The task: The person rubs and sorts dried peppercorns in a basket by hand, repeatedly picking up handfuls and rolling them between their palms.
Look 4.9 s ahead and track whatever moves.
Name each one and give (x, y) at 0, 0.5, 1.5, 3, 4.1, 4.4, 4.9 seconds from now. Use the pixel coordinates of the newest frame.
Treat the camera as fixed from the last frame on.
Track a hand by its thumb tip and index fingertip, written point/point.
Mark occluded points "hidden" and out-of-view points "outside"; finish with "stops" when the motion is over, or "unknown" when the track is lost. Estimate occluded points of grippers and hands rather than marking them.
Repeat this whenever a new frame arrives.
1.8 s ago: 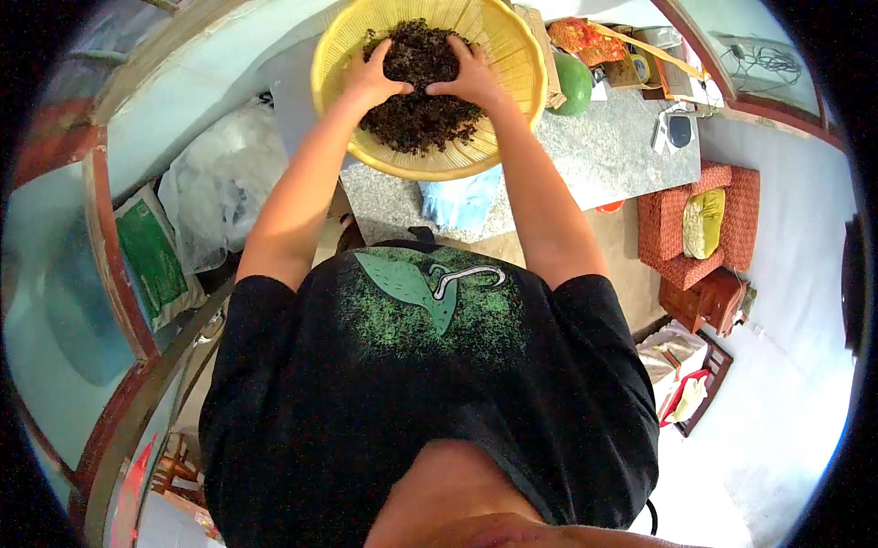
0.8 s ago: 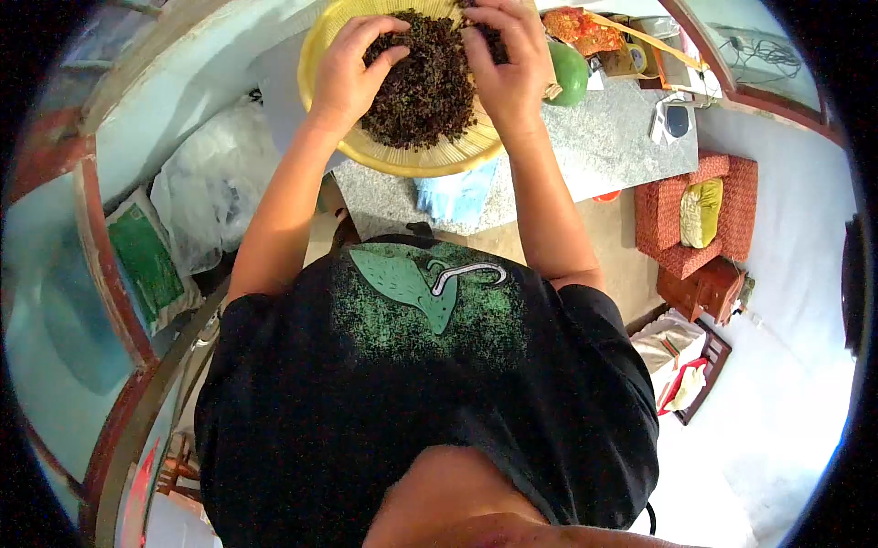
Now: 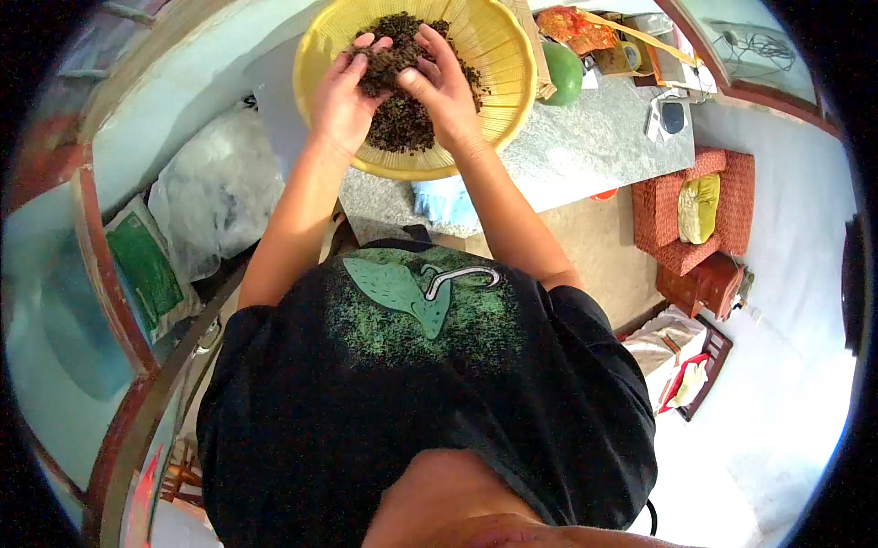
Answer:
pile of dark dried peppercorns: (401, 77) (418, 74) (405, 81) (390, 72) (400, 80) (428, 70) (406, 83)
left hand: (362, 55)/(374, 36) (350, 50)/(391, 39) (336, 59)/(339, 55) (360, 51)/(395, 35) (368, 58)/(408, 44) (350, 54)/(403, 37) (383, 101)/(369, 60)
right hand: (399, 77)/(421, 32) (437, 53)/(455, 30) (420, 51)/(434, 27) (389, 51)/(393, 15) (382, 83)/(378, 61) (488, 36)/(465, 24) (426, 83)/(433, 43)

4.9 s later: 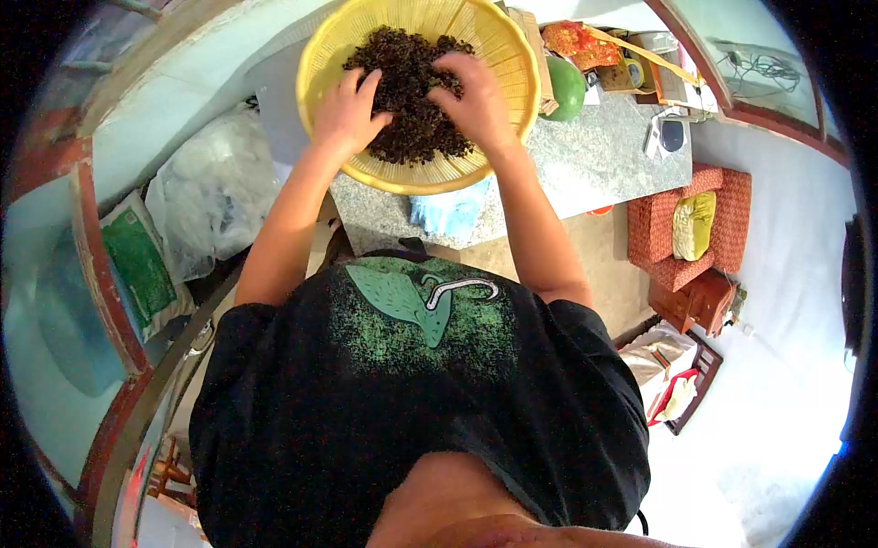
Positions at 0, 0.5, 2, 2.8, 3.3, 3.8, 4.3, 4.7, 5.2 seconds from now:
left hand: (385, 113)/(373, 70) (378, 87)/(375, 61) (363, 65)/(392, 53) (388, 68)/(420, 58) (334, 81)/(335, 68) (330, 64)/(371, 51) (356, 59)/(388, 44) (362, 52)/(395, 41) (367, 57)/(391, 42)
right hand: (429, 97)/(438, 56) (444, 70)/(445, 36) (425, 61)/(430, 39) (393, 98)/(389, 67) (378, 43)/(391, 19) (351, 99)/(348, 85) (376, 85)/(374, 53) (398, 63)/(393, 34) (394, 76)/(398, 39)

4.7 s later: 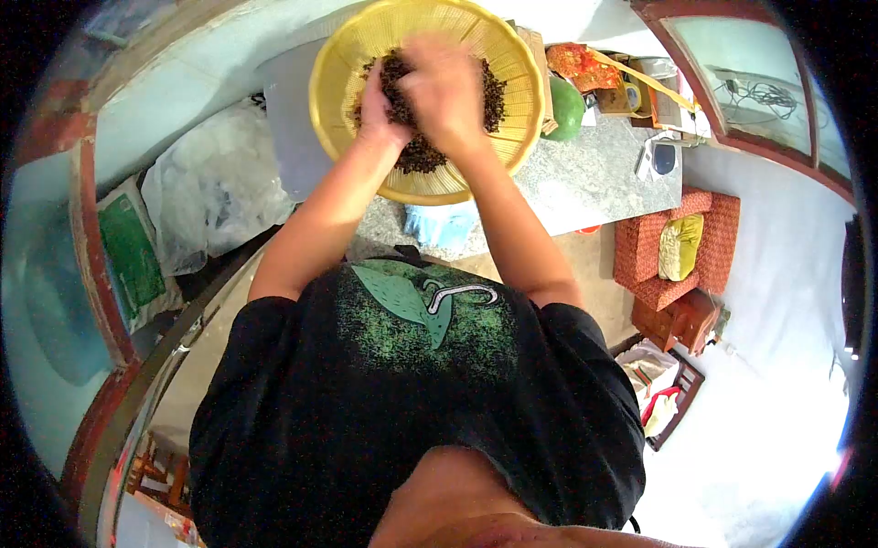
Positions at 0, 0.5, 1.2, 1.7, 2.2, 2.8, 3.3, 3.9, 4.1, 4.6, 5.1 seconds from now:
pile of dark dried peppercorns: (409, 104) (406, 106) (419, 108) (414, 107) (428, 97) (413, 105) (413, 109) (413, 105) (423, 103) (418, 114) (423, 92)
left hand: (379, 60)/(412, 51) (383, 65)/(409, 53) (383, 70)/(406, 65) (404, 62)/(399, 40) (396, 144)/(392, 112) (377, 74)/(411, 70) (390, 80)/(416, 70) (386, 82)/(415, 67) (382, 77)/(422, 76) (364, 71)/(372, 62) (399, 149)/(400, 114)
right hand: (416, 75)/(414, 45) (411, 87)/(419, 51) (395, 114)/(404, 72) (429, 71)/(437, 42) (412, 150)/(419, 99) (409, 126)/(413, 78) (398, 88)/(396, 51) (469, 78)/(476, 27) (397, 120)/(395, 86) (415, 77)/(414, 46) (414, 166)/(419, 114)

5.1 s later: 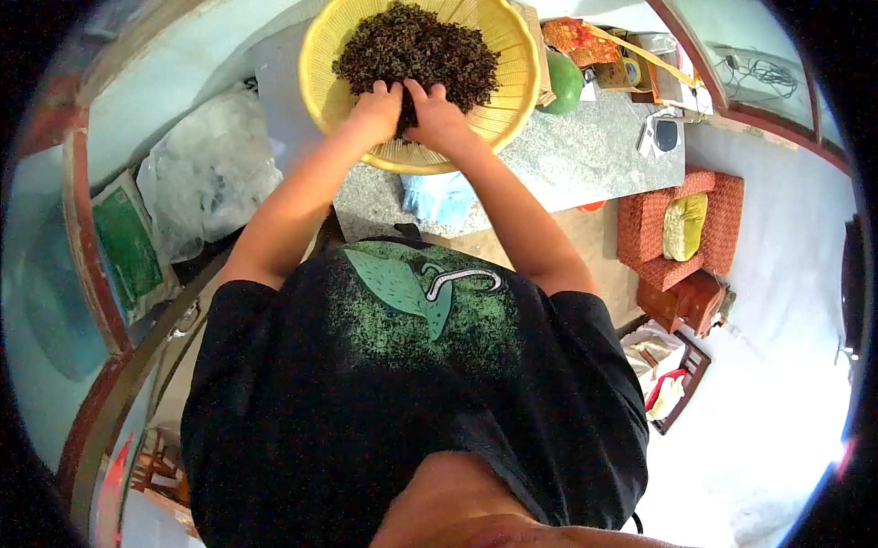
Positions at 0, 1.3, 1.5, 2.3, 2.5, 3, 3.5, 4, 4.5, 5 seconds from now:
pile of dark dried peppercorns: (416, 63) (417, 65) (396, 70) (418, 72) (402, 76) (405, 76) (419, 72) (409, 70) (401, 66) (399, 64)
left hand: (393, 122)/(394, 87) (353, 82)/(364, 72) (337, 71)/(347, 59) (336, 63)/(349, 52) (332, 62)/(344, 45) (334, 60)/(339, 48) (343, 61)/(350, 44) (382, 42)/(416, 34) stops
right hand: (409, 137)/(411, 84) (391, 118)/(367, 104) (402, 72)/(388, 42) (375, 115)/(350, 103) (389, 87)/(370, 70) (393, 115)/(383, 90) (393, 116)/(374, 109) (473, 32)/outside (425, 43)/(423, 2) (418, 44)/(422, 8)

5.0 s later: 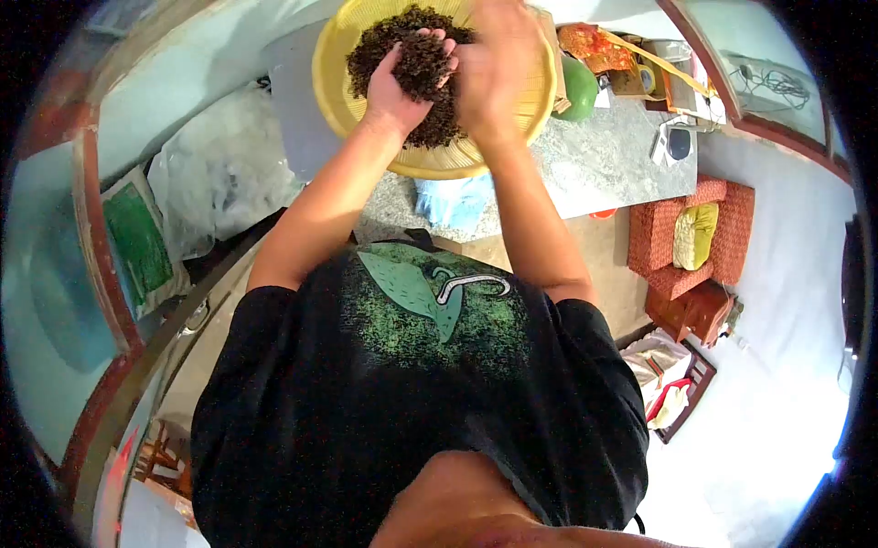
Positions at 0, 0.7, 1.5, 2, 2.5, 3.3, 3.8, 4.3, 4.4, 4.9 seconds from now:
pile of dark dried peppercorns: (416, 70) (469, 70) (478, 79) (478, 79) (436, 71) (431, 77) (435, 58) (426, 71) stops
left hand: (405, 45)/(433, 34) (386, 38)/(435, 20) (414, 37)/(435, 25) (406, 48)/(416, 36) (402, 60)/(398, 63) (380, 72)/(380, 63) (375, 46)/(413, 40) (405, 42)/(429, 33) (406, 40)/(431, 32) (413, 70)/(411, 62)
right hand: (436, 51)/(440, 14) (519, 64)/(505, 36) (438, 66)/(435, 37) (420, 59)/(427, 34) (440, 64)/(466, 45) (448, 64)/(444, 57) (424, 81)/(424, 60) (438, 33)/(433, 3) (475, 24)/outside (460, 49)/(458, 43)

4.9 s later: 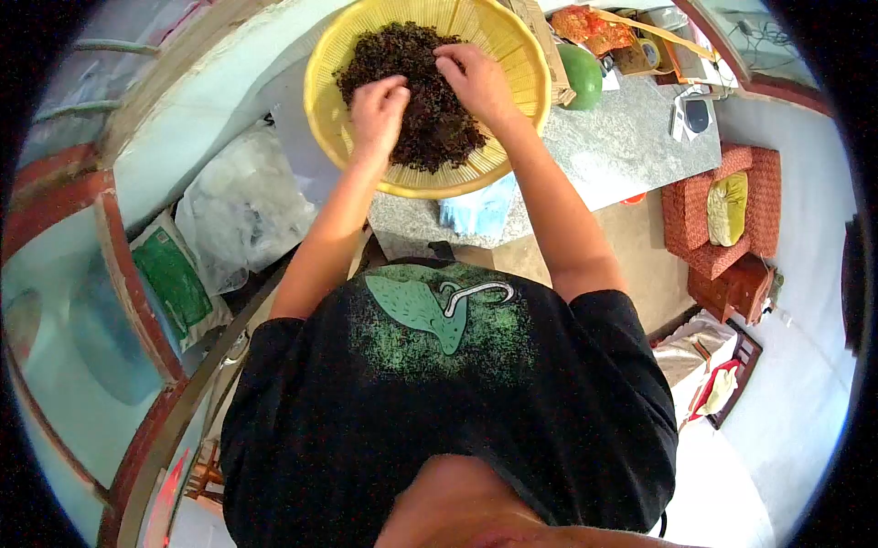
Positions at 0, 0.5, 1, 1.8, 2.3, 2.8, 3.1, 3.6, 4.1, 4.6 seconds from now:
left hand: (401, 92)/(398, 84) (354, 29)/(365, 34) (372, 54)/(400, 39) (378, 64)/(409, 48) (372, 56)/(400, 47) (368, 67)/(342, 43) (392, 83)/(391, 77) (358, 60)/(397, 42) (372, 59)/(399, 42) (378, 61)/(380, 52)
right hand: (440, 63)/(438, 56) (382, 47)/(390, 34) (422, 23)/outside (395, 64)/(387, 38) (393, 82)/(400, 41) (457, 40)/(483, 11) (421, 99)/(434, 63) (397, 64)/(399, 34) (387, 65)/(378, 32) (407, 58)/(404, 42)

